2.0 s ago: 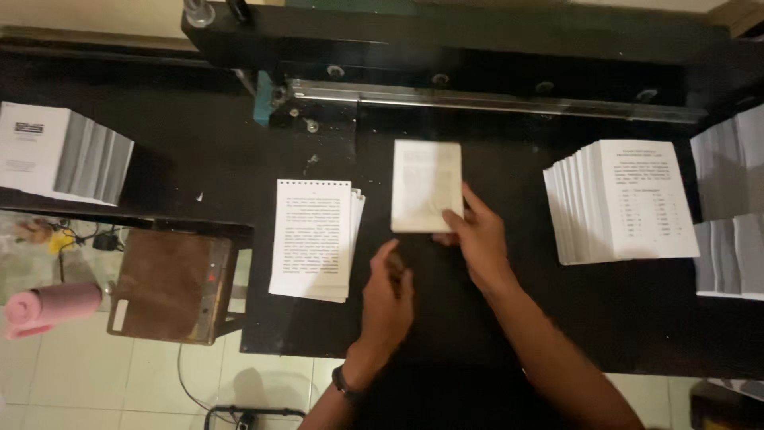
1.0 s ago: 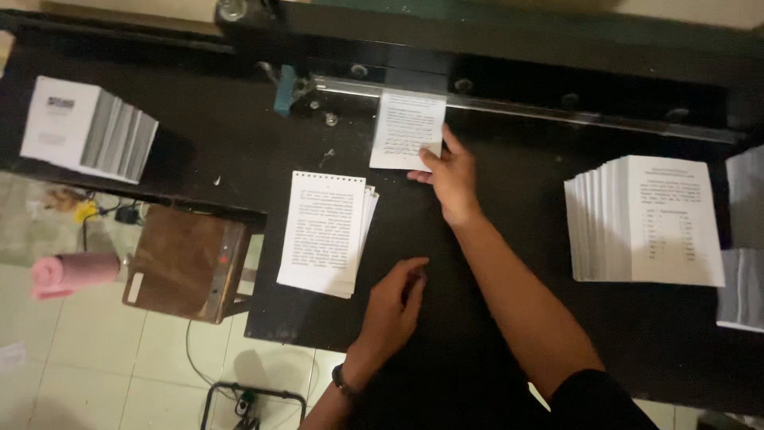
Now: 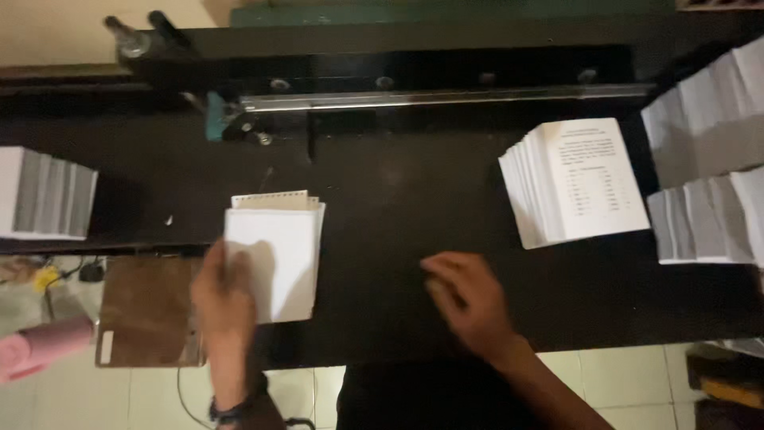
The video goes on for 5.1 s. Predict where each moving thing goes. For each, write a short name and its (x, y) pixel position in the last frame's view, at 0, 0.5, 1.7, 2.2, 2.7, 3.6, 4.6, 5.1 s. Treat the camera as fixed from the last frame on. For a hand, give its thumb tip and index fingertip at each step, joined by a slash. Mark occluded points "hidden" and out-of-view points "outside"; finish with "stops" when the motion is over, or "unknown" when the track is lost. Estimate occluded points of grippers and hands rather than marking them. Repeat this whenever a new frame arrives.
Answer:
bundle of pages with a printed table: (593, 178) (593, 178) (542, 159) (544, 160) (548, 154) (422, 271) (382, 207) (343, 138)
left hand: (238, 256)/(233, 240) (435, 232)/(428, 200) (476, 271)/(485, 253) (461, 291)/(472, 282) (467, 295)/(475, 281) (398, 275)/(388, 268) (342, 243)/(292, 201) (395, 316)/(411, 303)
right hand: (433, 283)/(425, 263) (563, 251)/(607, 203) (586, 180)/(592, 169) (579, 183)/(589, 178) (581, 176)/(595, 179) (425, 275)/(439, 264) (404, 234)/(421, 202) (357, 162)/(363, 134)

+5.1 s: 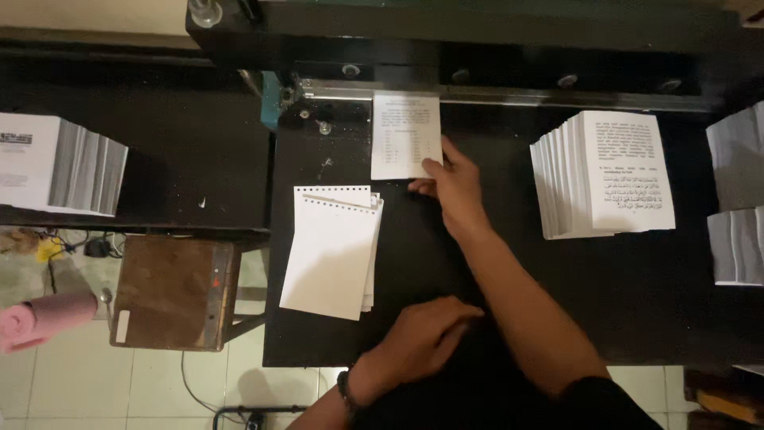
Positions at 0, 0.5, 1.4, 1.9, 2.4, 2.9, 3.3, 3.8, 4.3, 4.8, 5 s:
bundle of pages with a printed table: (406, 135) (406, 134) (416, 232) (329, 258) stops
bundle of pages with mixed text: (628, 171) (628, 171) (628, 171) (628, 171) (632, 174) (632, 170) (488, 259) (499, 280) (461, 255) (458, 213) (428, 159)
left hand: (465, 325)/(483, 313) (468, 340)/(482, 322) (402, 243)/(399, 216) (323, 247)/(308, 219) (449, 293)/(461, 278) (468, 281)/(477, 256) (459, 264)/(461, 258) (480, 276)/(477, 275) (446, 270)/(445, 263) (434, 286)/(414, 258) (436, 308)/(440, 281)
right hand: (425, 161)/(429, 133) (425, 155)/(443, 128) (402, 310)/(409, 275) (674, 191)/(692, 179) (647, 193)/(670, 195) (646, 206)/(687, 208) (498, 274)/(511, 254) (476, 277)/(500, 273) (477, 289)/(483, 273) (483, 243)/(496, 211) (446, 189)/(457, 158)

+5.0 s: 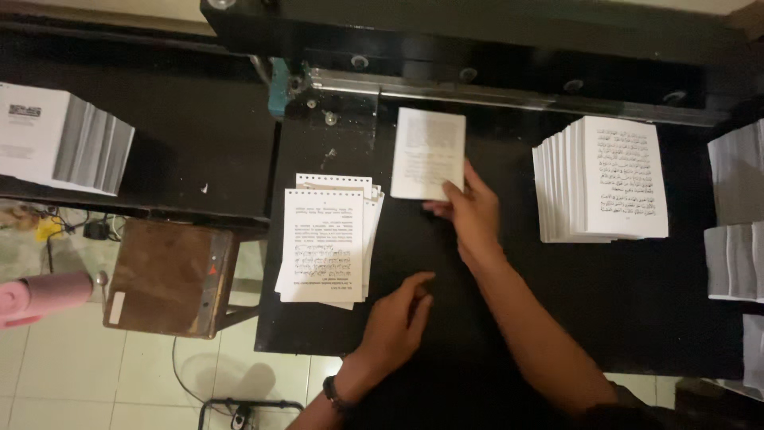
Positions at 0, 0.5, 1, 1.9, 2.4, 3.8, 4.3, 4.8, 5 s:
bundle of pages with mixed text: (429, 154) (410, 127) (408, 128) (364, 254) (323, 244) stops
bundle of pages with Arabic text: (625, 177) (625, 177) (625, 177) (625, 177) (617, 177) (500, 259) (490, 251) (502, 249) (506, 245)
left hand: (428, 301)/(433, 276) (428, 306)/(438, 288) (432, 309)/(442, 293) (327, 250)/(329, 226) (345, 257)/(359, 240) (488, 260)/(490, 255) (486, 247)/(479, 231) (507, 236)/(504, 217) (497, 240)/(497, 216)
right hand: (445, 184)/(457, 155) (425, 147)/(438, 123) (425, 147)/(427, 124) (392, 348)/(392, 278) (657, 207)/(670, 200) (487, 261)/(511, 259) (538, 264)/(519, 244) (543, 258)/(517, 242) (551, 256)/(533, 243)

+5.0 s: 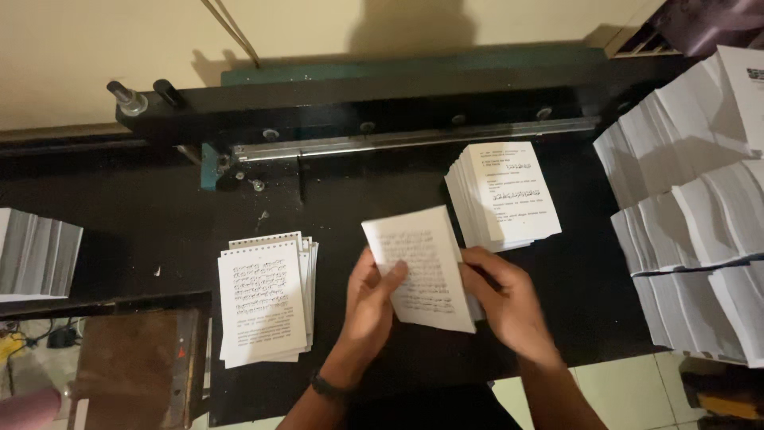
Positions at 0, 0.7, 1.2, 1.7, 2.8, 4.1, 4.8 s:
bundle of pages with Arabic text: (421, 268) (420, 280) (419, 295) (404, 279) (332, 179) (307, 279) (256, 304)
left hand: (403, 265)/(404, 244) (393, 289)/(401, 276) (402, 295)/(397, 291) (391, 291)/(384, 279) (374, 326)/(378, 304) (288, 310)/(286, 293) (325, 307)/(329, 287)
right hand: (457, 269)/(441, 261) (428, 303)/(439, 250) (410, 297)/(423, 289) (420, 306)/(424, 287) (343, 191)/(346, 164) (294, 382)/(292, 328) (533, 206)/(552, 192)

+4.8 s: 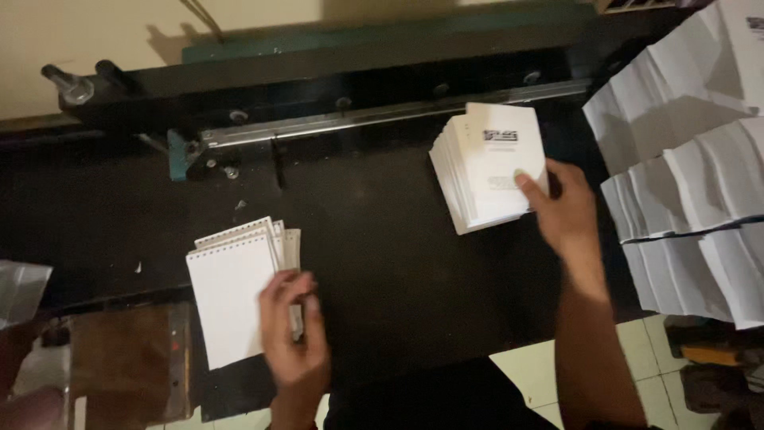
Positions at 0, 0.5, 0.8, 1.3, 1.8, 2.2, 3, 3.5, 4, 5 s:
bundle of pages with logo title page: (506, 160) (501, 161) (498, 159) (406, 248) (421, 267) (424, 272) (400, 265) (406, 255) (400, 262) (373, 267)
left hand: (309, 301)/(311, 280) (367, 302)/(376, 284) (390, 288)/(396, 267) (377, 261)/(374, 247) (396, 271)/(396, 265) (399, 273)/(400, 268) (386, 264)/(379, 242) (386, 264)/(385, 236) (376, 272)/(376, 257) (364, 280)/(351, 261)
right hand: (523, 179)/(542, 163) (515, 187)/(546, 164) (512, 192)/(549, 173) (424, 269)/(434, 235) (422, 270)/(440, 263) (415, 272)/(433, 262) (439, 264)/(415, 248) (447, 250)/(434, 235) (533, 161)/(540, 134) (404, 288)/(408, 254)

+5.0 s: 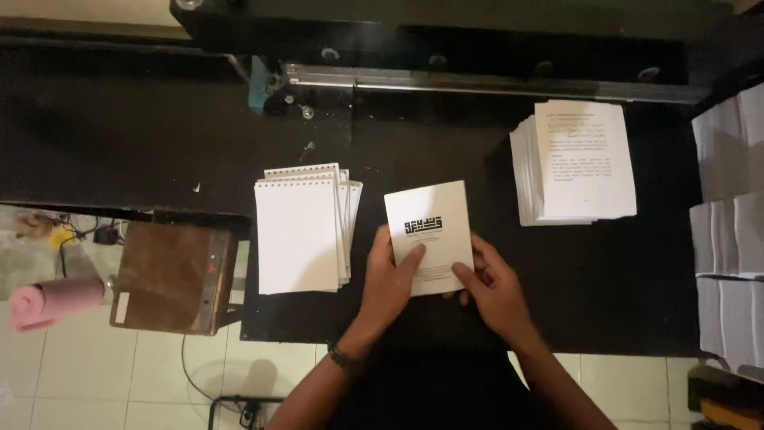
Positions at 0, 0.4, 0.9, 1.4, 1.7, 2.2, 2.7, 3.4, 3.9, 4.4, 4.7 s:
bundle of pages with logo title page: (430, 238) (405, 154) (386, 119) (387, 118) (416, 147) (284, 233) (305, 232) stops
bundle of printed pages: (586, 160) (586, 160) (586, 160) (586, 160) (586, 160) (586, 160) (586, 163) (516, 196) (478, 251) (482, 249) (472, 250)
left hand: (422, 248)/(411, 226) (408, 274)/(403, 244) (410, 281)/(416, 262) (414, 282)/(421, 261) (414, 254)/(419, 234) (270, 240)/(252, 223) (328, 241)/(323, 219) (452, 241)/(437, 197) (447, 250)/(441, 237) (459, 248)/(458, 245) (446, 249)/(446, 246)
right hand: (456, 267)/(467, 234) (422, 177)/(440, 148) (402, 133)/(408, 109) (403, 135)/(412, 109) (431, 178)/(441, 154) (477, 244)/(482, 210) (620, 190)/(629, 190) (559, 242)/(589, 218) (483, 264)/(499, 249) (469, 257)/(486, 252) (463, 254)/(473, 249)

